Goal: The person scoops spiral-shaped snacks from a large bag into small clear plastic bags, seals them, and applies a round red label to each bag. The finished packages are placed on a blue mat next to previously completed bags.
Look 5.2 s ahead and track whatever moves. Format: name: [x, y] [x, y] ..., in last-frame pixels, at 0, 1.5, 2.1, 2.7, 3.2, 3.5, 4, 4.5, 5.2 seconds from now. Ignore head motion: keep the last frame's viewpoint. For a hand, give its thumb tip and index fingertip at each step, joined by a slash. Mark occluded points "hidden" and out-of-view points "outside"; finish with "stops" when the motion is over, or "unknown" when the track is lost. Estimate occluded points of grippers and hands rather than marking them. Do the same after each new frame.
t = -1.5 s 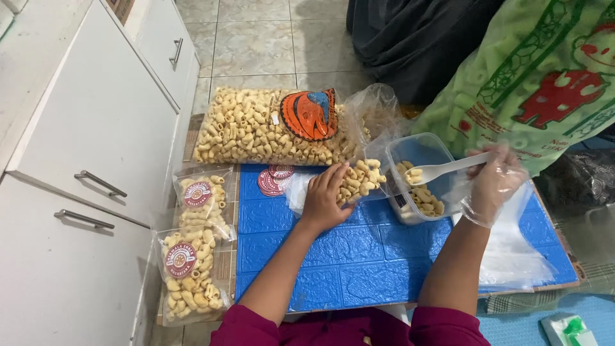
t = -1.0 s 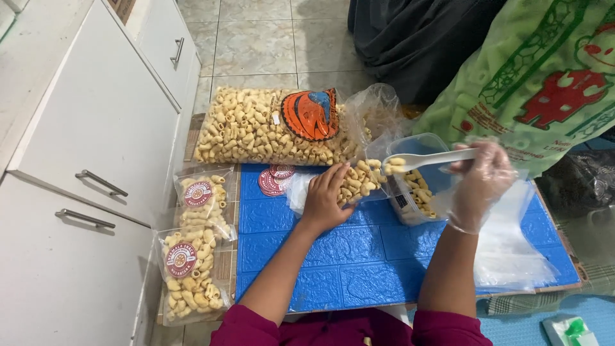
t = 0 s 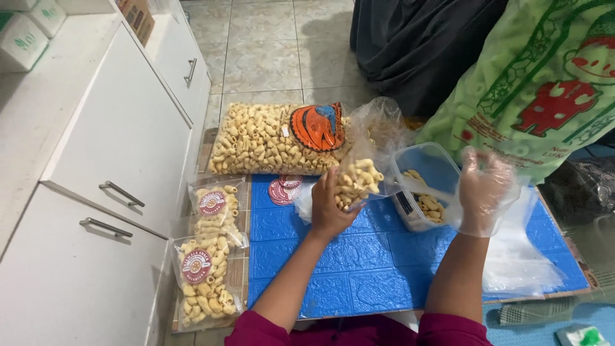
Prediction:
white plastic spoon: [434, 192] hidden hidden [415, 200] stops
small clear bag of snacks: [357, 182] [346, 180] [324, 174] [318, 171] [315, 170] [319, 169] [322, 176] [321, 192] [322, 193]
left hand: [364, 205]/[331, 167] [361, 208]/[331, 167] [334, 198]/[316, 175] [327, 192]/[301, 168] [322, 189]/[298, 165] [326, 190]/[301, 165] [339, 200]/[315, 169] [333, 190]/[328, 171] [340, 204]/[322, 177]
right hand: [471, 148]/[474, 154] [355, 164]/[359, 164] [356, 178]/[362, 123] [331, 186]/[339, 178] [332, 202]/[337, 191] [362, 160]/[361, 157] [337, 162]/[332, 150] [304, 208]/[315, 201] [298, 176]/[322, 185]

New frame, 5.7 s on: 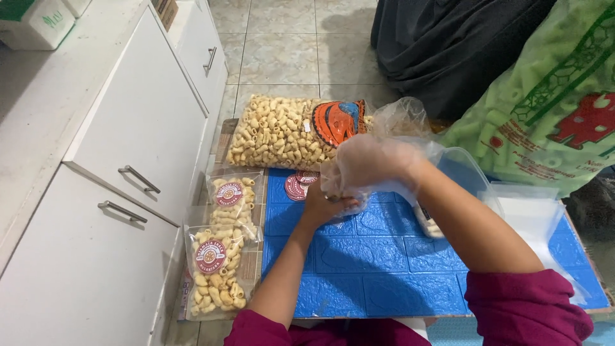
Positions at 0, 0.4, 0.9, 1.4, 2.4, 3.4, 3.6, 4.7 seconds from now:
small clear bag of snacks: [343, 190] [343, 187] [345, 196] [342, 203] [358, 220] [380, 246] [380, 238] [389, 241]
left hand: [357, 205]/[343, 180] [355, 205]/[342, 181] [352, 197]/[342, 171] [347, 186]/[344, 175] [343, 179]/[343, 176] [350, 202]/[350, 194] [354, 202]/[353, 197] [324, 191]/[328, 185]
right hand: [355, 174]/[361, 179] [337, 161]/[335, 162] [353, 174]/[359, 161] [356, 182]/[361, 176] [356, 184]/[364, 178] [382, 214]/[400, 176] [364, 249]/[368, 228] [362, 197]/[365, 182]

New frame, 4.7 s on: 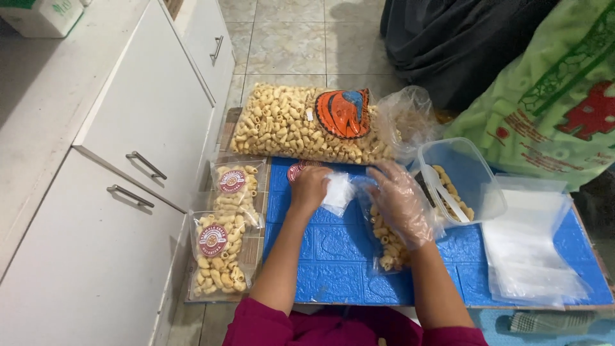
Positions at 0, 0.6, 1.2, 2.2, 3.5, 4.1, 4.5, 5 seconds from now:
tiny empty clear plastic sleeve: [337, 190] [337, 190] [342, 185] [364, 188] [363, 191] [362, 191] [363, 194] [379, 181]
left hand: [327, 181]/[331, 175] [336, 197]/[327, 172] [343, 174]/[343, 173] [361, 179]/[362, 169] [360, 178]/[365, 176] [360, 178]/[358, 184] [365, 182]/[358, 191] [378, 197]/[370, 191]
right hand: [363, 187]/[366, 171] [367, 210]/[368, 192] [364, 193]/[365, 181] [367, 180]/[367, 181] [365, 185]/[364, 182] [358, 192]/[358, 188] [362, 198]/[361, 192] [388, 171]/[389, 172]

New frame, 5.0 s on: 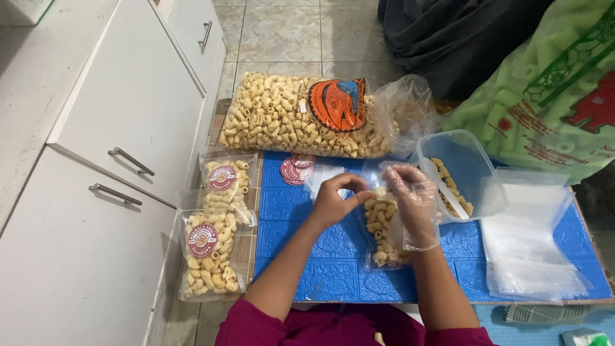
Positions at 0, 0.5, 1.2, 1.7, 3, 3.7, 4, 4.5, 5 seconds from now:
tiny empty clear plastic sleeve: [375, 178] [371, 178] [372, 171] [372, 173] [372, 170] [374, 168] [369, 162] [352, 167] [349, 170]
left hand: [374, 195]/[365, 188] [368, 183]/[363, 196] [362, 182]/[360, 190] [371, 190]/[366, 182] [363, 184]/[362, 182] [362, 180]/[359, 190] [358, 177]/[353, 187] [355, 175]/[351, 185] [366, 184]/[358, 190]
right hand: [384, 169]/[386, 170] [377, 169]/[379, 168] [379, 175]/[386, 162] [378, 176]/[385, 164] [366, 187]/[374, 165] [360, 188]/[367, 168] [376, 171]/[407, 148] [357, 195]/[362, 179] [366, 192]/[360, 184]

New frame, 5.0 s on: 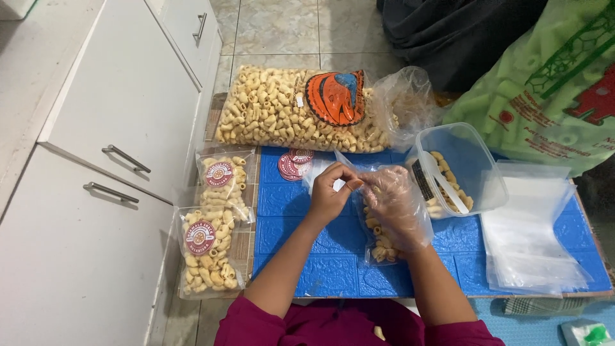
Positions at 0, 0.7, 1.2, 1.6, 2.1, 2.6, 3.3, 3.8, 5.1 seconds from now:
tiny empty clear plastic sleeve: [347, 164] [349, 166] [358, 174] [358, 175] [352, 178] [368, 180] [363, 180] [359, 178] [355, 192]
left hand: [364, 178]/[356, 185] [354, 184]/[349, 193] [351, 173]/[341, 160] [349, 169]/[357, 166] [341, 177]/[337, 146] [359, 204]/[370, 169] [367, 192]/[363, 161] [364, 186]/[355, 155] [302, 153]/[305, 152]
right hand: [364, 187]/[358, 179] [361, 180]/[365, 171] [363, 175]/[361, 173] [353, 180]/[359, 175] [350, 188]/[357, 176] [350, 184]/[354, 178] [370, 176]/[379, 178] [365, 179]/[367, 183] [371, 180]/[373, 188]

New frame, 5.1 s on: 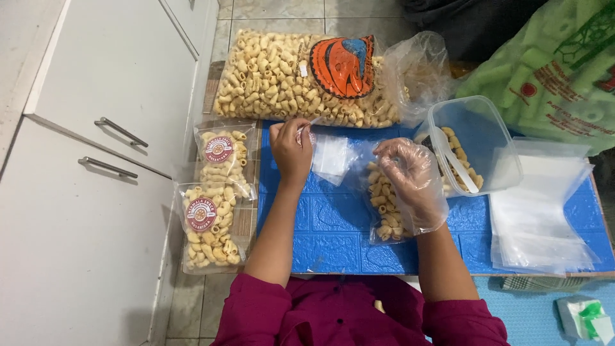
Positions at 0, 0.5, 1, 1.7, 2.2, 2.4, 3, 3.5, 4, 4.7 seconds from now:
tiny empty clear plastic sleeve: [362, 170] [358, 179] [357, 188] [360, 196] [369, 192] [369, 186] [369, 181] [365, 171] stops
round red label: [302, 136] [329, 139] [348, 145] [360, 156] [360, 161] [360, 161] [362, 157] [350, 144] [355, 150] [359, 155]
left hand: [306, 127]/[309, 126] [332, 143]/[322, 131] [347, 143]/[340, 140] [358, 155]/[358, 145] [361, 159]/[362, 149] [361, 159]/[361, 149] [370, 169]/[366, 148] [356, 153]/[347, 135] [346, 142]/[348, 130] [354, 145]/[354, 140]
right hand: [380, 158]/[382, 166] [374, 162]/[377, 173] [364, 168]/[374, 180] [358, 169]/[370, 183] [368, 162]/[373, 175] [372, 157]/[375, 170] [379, 149]/[378, 156] [366, 159]/[369, 165] [375, 153]/[378, 164] [374, 154]/[376, 163]

